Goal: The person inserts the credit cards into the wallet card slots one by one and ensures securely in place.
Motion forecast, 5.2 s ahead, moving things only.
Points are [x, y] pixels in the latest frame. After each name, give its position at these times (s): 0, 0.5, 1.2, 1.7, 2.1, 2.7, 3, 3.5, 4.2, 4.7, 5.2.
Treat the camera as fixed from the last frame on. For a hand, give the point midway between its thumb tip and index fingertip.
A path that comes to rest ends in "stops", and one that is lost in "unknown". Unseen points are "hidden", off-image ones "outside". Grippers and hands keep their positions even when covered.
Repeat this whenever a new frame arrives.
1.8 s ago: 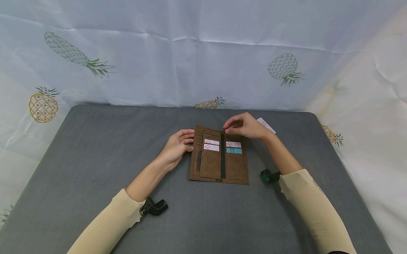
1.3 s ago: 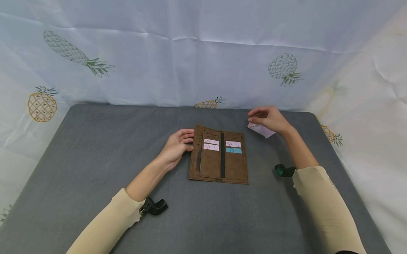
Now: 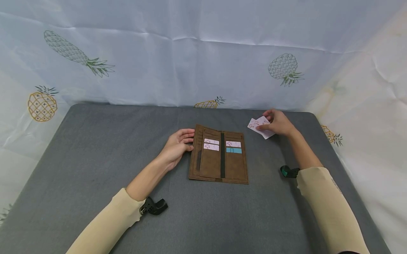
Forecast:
pink floral card: [265, 127] [262, 125] [241, 125] [234, 129] [234, 130] [233, 133] [233, 136] [233, 138] stops
right hand: [262, 122] [262, 115] [244, 115] [239, 120] [240, 122] [239, 127] [239, 133] [239, 137] [239, 138] [242, 129] [255, 120]

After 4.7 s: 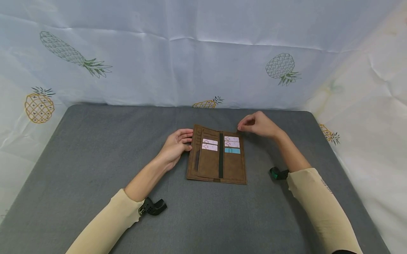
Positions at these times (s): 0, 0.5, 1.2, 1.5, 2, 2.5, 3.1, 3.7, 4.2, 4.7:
pink floral card: [257, 129] [257, 129] [257, 127] [257, 125] [252, 120] [234, 118] [216, 125] [213, 127] [211, 132] [211, 136]
right hand: [240, 129] [253, 119] [254, 123] [255, 122] [251, 111] [237, 111] [220, 119] [215, 121] [213, 129] [213, 136]

